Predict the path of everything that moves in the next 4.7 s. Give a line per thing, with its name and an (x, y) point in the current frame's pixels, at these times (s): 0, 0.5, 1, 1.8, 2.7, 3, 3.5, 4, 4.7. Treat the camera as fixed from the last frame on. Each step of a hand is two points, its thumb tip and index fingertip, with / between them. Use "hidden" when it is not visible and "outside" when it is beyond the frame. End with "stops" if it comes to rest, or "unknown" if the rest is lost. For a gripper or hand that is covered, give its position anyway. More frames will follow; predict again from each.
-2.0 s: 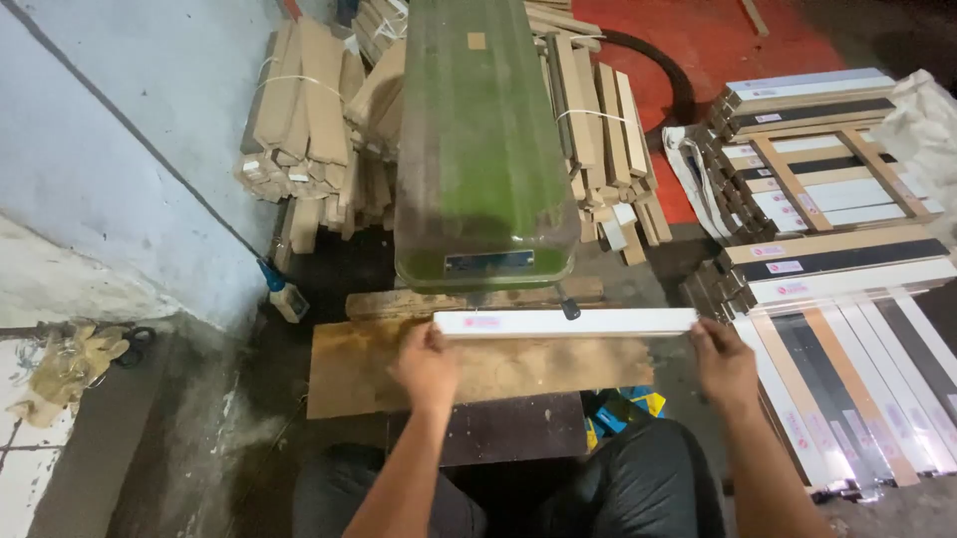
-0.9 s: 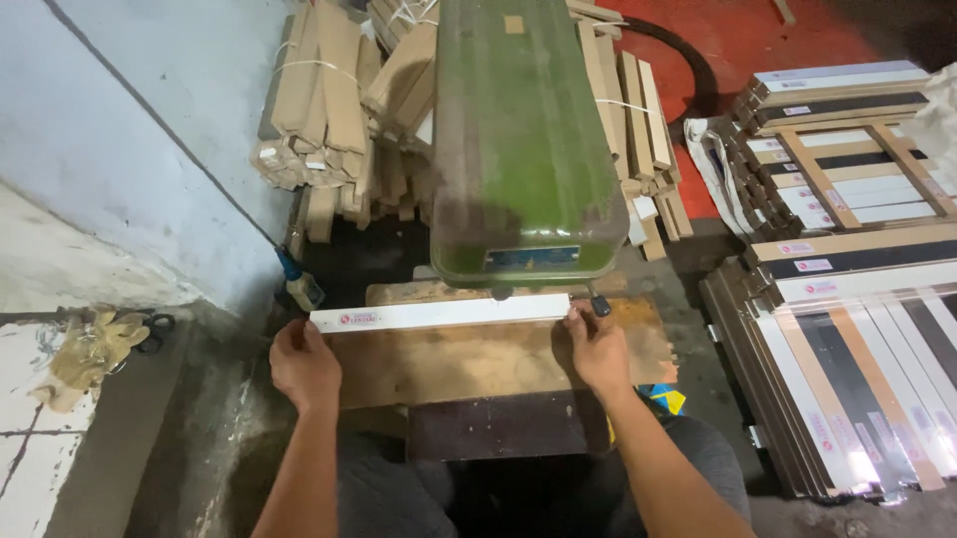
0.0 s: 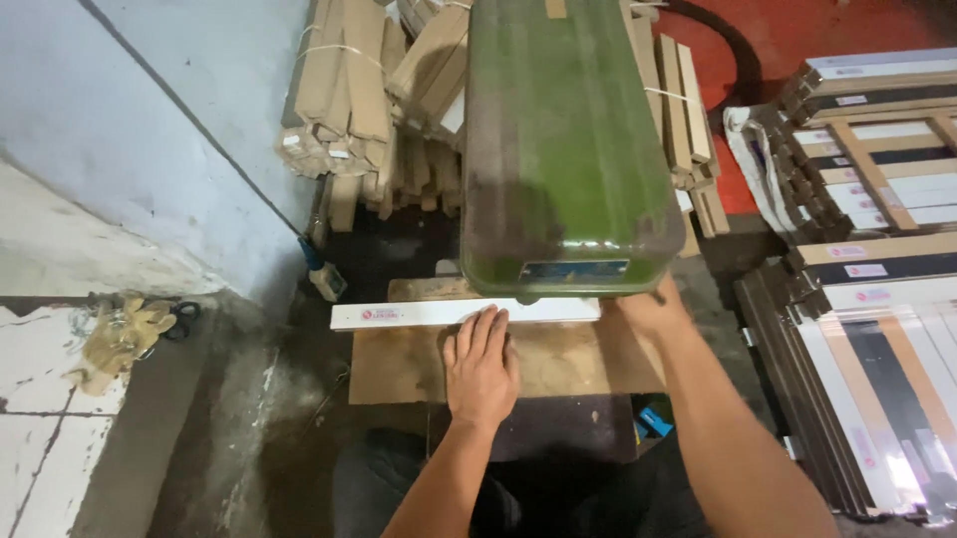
white-faced wooden slat bundle: (465, 312) (468, 314) (467, 315) (467, 313) (468, 314) (465, 315) (448, 316) (411, 317) (409, 316)
drill press feed handle with black knobs: (655, 294) (645, 309) (671, 275) (661, 285) (658, 229) (627, 310) stops
left hand: (509, 342)/(506, 315) (508, 345)/(507, 314) (509, 347)/(506, 315) (511, 350)/(511, 313) (512, 350)/(513, 317) (490, 347)/(499, 317) (331, 323)/(309, 320) (294, 331)/(270, 330) (516, 353)/(509, 313)
right hand: (599, 257)/(589, 264) (659, 151)/(647, 123) (672, 293)/(668, 263) (652, 305)/(657, 282) (641, 226)/(617, 222) (613, 328)/(607, 325) (577, 324)/(578, 324) (546, 315)/(545, 312) (657, 315)/(635, 327)

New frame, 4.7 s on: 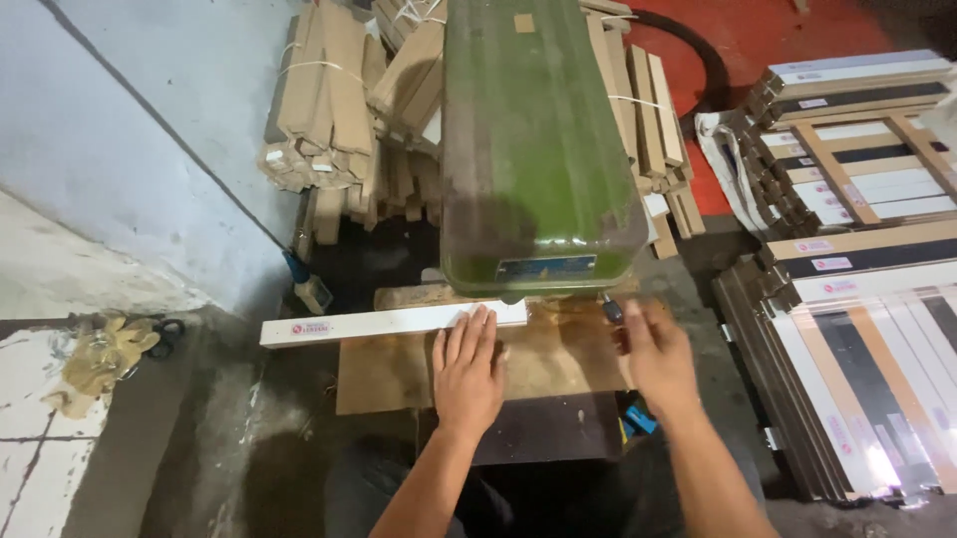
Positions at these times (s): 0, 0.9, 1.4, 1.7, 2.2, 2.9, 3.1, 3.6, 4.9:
white-faced wooden slat bundle: (395, 321) (397, 323) (397, 322) (397, 324) (397, 321) (400, 321) (401, 322) (399, 323) (570, 343)
drill press feed handle with black knobs: (612, 309) (607, 309) (604, 309) (644, 263) (629, 281) (636, 251) (612, 308) (604, 298) (611, 308)
left hand: (502, 354)/(494, 314) (504, 355)/(494, 317) (504, 353)/(493, 316) (507, 354)/(495, 315) (507, 354)/(496, 313) (507, 352)/(496, 313) (506, 353)/(497, 314) (509, 354)/(497, 316) (453, 360)/(439, 335)
right hand: (635, 310)/(616, 323) (584, 160)/(568, 171) (660, 181)/(641, 161) (646, 288)/(631, 273) (650, 303)/(632, 291) (651, 193)/(649, 189) (634, 157)/(634, 150) (615, 296)/(603, 310) (701, 319)/(705, 327)

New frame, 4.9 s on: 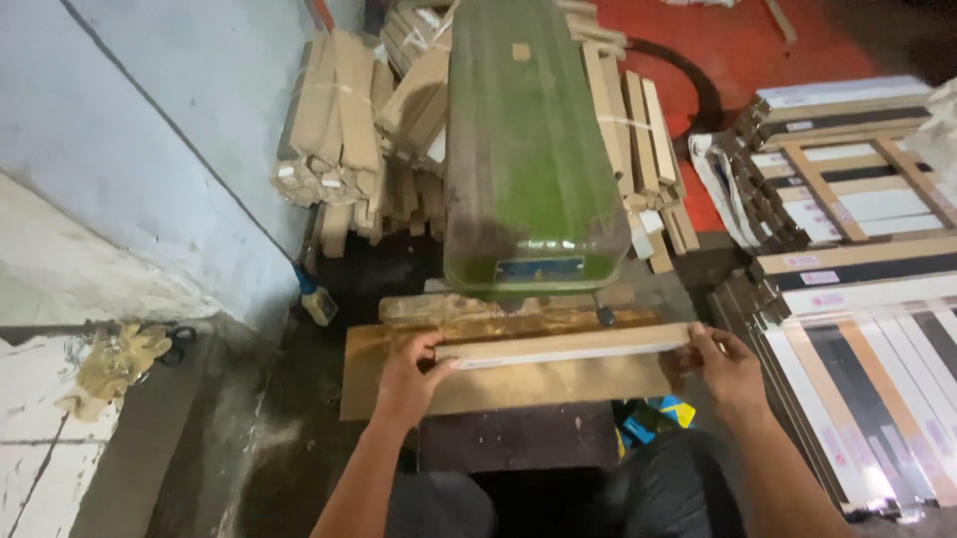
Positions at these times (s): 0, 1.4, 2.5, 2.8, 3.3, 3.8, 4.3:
white-faced wooden slat bundle: (565, 348) (584, 320) stops
left hand: (453, 365)/(439, 341) (480, 337)/(479, 317) (475, 331)/(468, 322) stops
right hand: (691, 325)/(696, 333) (597, 314)/(605, 320) (580, 339)/(573, 313) (584, 333)/(577, 314) (601, 312)/(598, 330) (583, 298)/(590, 297) (709, 326)/(709, 294)

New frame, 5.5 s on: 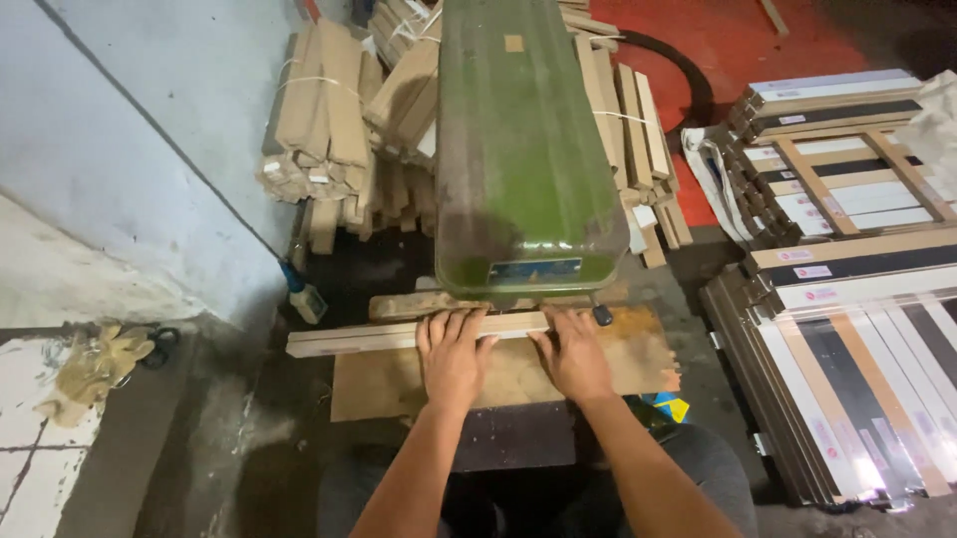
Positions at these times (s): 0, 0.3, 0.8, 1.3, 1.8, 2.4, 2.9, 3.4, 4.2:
drill press feed handle with black knobs: (601, 314) (601, 314) (601, 314) (602, 313) (613, 300) (601, 310) (596, 305) (606, 303) (625, 281)
left hand: (494, 339)/(481, 310) (493, 337)/(483, 312) (493, 335)/(483, 314) (490, 335)/(483, 314) (490, 334)/(485, 313) (491, 329)/(486, 307) (488, 328)/(485, 307) (488, 326)/(483, 309) (436, 340)/(437, 314)
right hand: (530, 336)/(543, 312) (531, 334)/(551, 310) (531, 337)/(552, 310) (628, 288)/(603, 304) (586, 281)/(592, 289) (610, 312)/(596, 318) (602, 314)/(591, 319) (578, 289)/(577, 298) (663, 385)/(637, 374)

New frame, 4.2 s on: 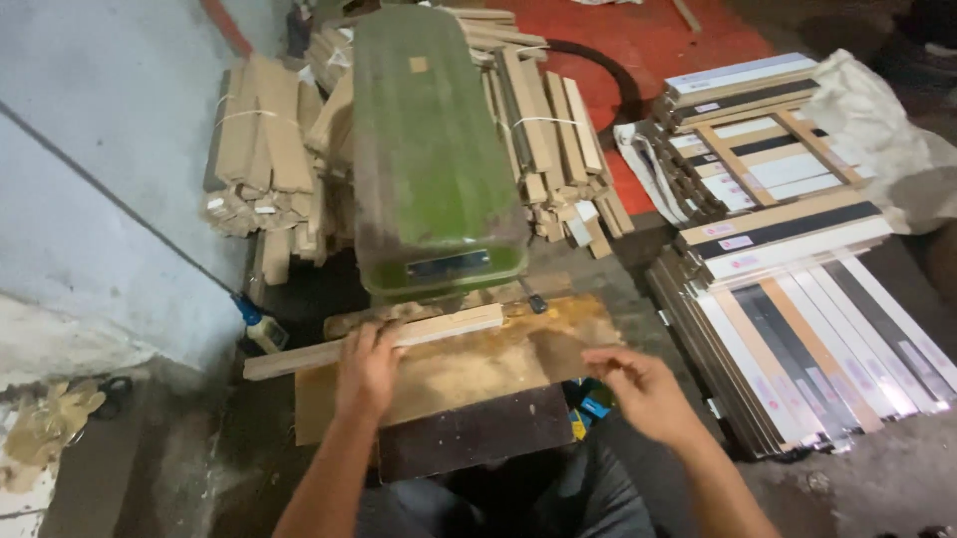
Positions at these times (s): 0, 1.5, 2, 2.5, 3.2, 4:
white-faced wooden slat bundle: (377, 342) outside outside outside hidden hidden
left hand: (396, 354)/(395, 330) outside outside outside (695, 337)/(681, 317) (701, 352)/(695, 336)
right hand: (604, 367)/(581, 360) outside outside outside (712, 296)/(742, 303) (727, 295)/(759, 271)

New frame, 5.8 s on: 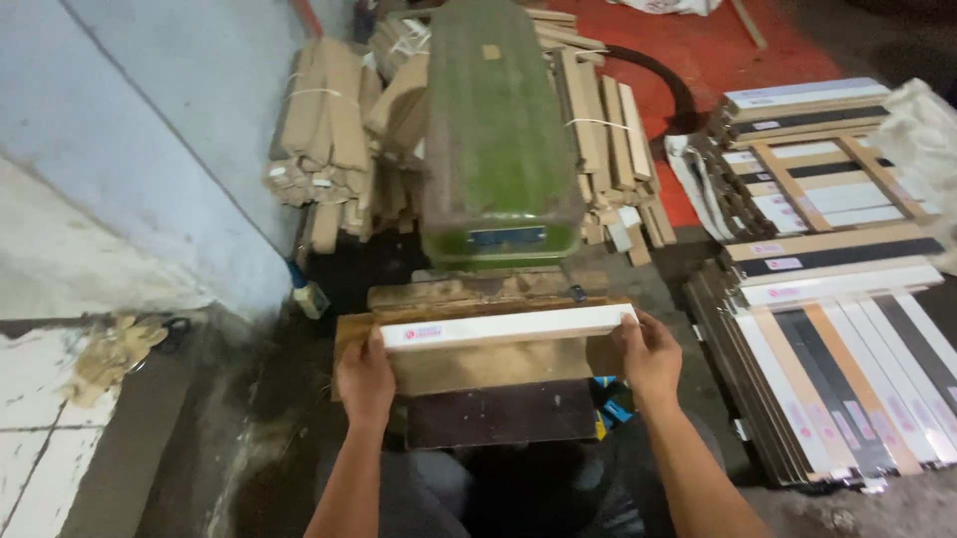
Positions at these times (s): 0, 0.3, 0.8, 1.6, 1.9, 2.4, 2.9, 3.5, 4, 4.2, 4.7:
white-faced wooden slat bundle: (508, 326) (493, 316) (489, 307) stops
drill press feed handle with black knobs: (577, 293) (577, 293) (577, 293) (577, 293) (577, 293) (577, 293) (606, 279) (556, 279) (578, 264) (577, 262) (586, 251)
left hand: (378, 332)/(373, 347) (387, 329)/(371, 335) (384, 321)/(374, 324) (382, 319)/(371, 318) (381, 318)/(371, 312) (483, 325)/(473, 304) (475, 319)/(473, 307) (476, 319)/(474, 305) (475, 318)/(472, 304) (474, 320)/(472, 306) (468, 325)/(476, 309)
right hand: (630, 317)/(635, 316) (608, 308)/(608, 307) (616, 303)/(613, 300) (614, 307)/(613, 300) (613, 305)/(614, 299) (612, 289)/(601, 297) (565, 276)/(602, 273) (594, 176)/(585, 159) (596, 286)/(584, 273) (596, 286)/(584, 269) (595, 267)/(591, 256)

